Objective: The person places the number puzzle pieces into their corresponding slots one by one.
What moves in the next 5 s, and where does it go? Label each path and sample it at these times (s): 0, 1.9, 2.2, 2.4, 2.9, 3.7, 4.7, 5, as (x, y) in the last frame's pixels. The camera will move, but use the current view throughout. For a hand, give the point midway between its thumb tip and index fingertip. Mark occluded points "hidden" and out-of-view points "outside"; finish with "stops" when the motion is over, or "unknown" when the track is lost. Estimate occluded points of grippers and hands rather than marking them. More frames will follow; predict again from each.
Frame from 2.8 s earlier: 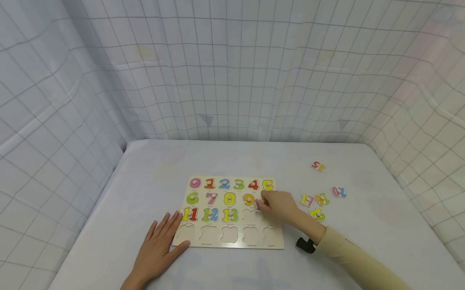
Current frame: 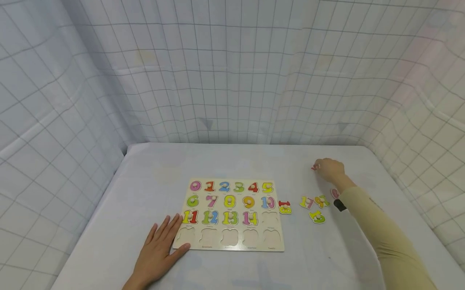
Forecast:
orange and red number 15 piece: (315, 168) (272, 210) (268, 216) stops
right hand: (308, 166) (268, 210) (265, 215) (264, 217) (263, 219) (264, 220) (303, 184) (322, 181)

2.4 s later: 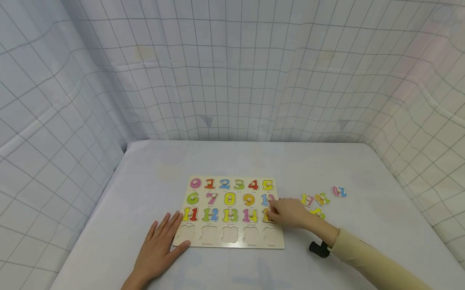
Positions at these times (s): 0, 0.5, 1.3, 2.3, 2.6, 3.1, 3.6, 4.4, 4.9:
green and orange number 16 piece: (322, 199) (322, 199) (322, 199) (322, 199) (322, 199) (322, 199) (318, 198) (263, 197) (200, 227)
right hand: (264, 215) (263, 217) (264, 218) (304, 182) (323, 179) (318, 197) (316, 200) (259, 200) (200, 225)

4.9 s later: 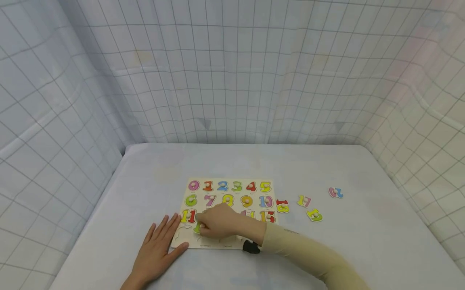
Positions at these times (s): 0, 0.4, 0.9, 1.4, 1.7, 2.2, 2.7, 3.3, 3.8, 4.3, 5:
green and orange number 16 piece: (198, 228) (182, 238) (179, 235) (180, 237) (180, 237) (179, 237) (184, 235) stops
yellow and pink number 17 piece: (304, 201) (304, 201) (304, 201) (304, 201) (304, 201) (304, 201) (304, 201) (303, 202) (303, 202) (299, 202) (232, 220)
right hand: (198, 227) (181, 237) (175, 232) (174, 235) (175, 235) (174, 236) (201, 218) (279, 192) (296, 202) (293, 200) (227, 218)

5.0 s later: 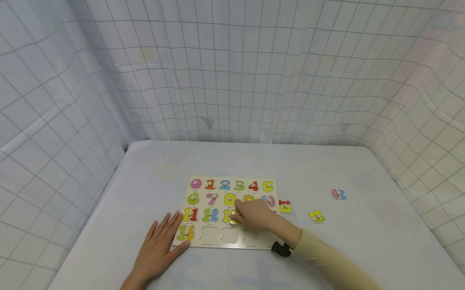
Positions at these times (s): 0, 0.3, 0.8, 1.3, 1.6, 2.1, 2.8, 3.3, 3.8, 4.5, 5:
yellow and pink number 17 piece: (233, 218) (213, 233) (204, 234) stops
red and yellow number 18 piece: (285, 206) (285, 206) (285, 206) (285, 206) (285, 206) (285, 206) (285, 206) (282, 208) (282, 202) (230, 231) (225, 234)
right hand: (229, 217) (208, 230) (198, 232) (197, 230) (198, 232) (209, 229) (276, 198) (277, 205) (276, 201) (225, 230) (220, 233)

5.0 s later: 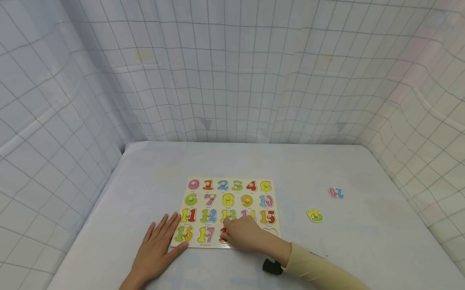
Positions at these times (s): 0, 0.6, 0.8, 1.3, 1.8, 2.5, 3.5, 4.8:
yellow and green number 19 piece: (314, 215) (314, 215) (314, 215) (314, 215) (314, 213) (306, 211) (249, 233) (245, 235)
right hand: (219, 234) (218, 235) (221, 236) (273, 217) (308, 217) (304, 215) (245, 233) (243, 236)

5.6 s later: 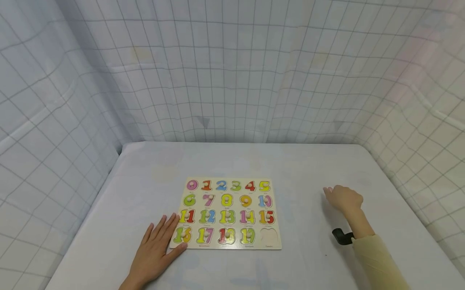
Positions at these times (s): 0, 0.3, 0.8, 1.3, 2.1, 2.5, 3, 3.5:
blue and pink number 20 piece: hidden hidden hidden (310, 180) (268, 235) (266, 236) (266, 236) hidden
right hand: (323, 193) (327, 191) (328, 194) (303, 186) (266, 234) (264, 236) (264, 237) unknown

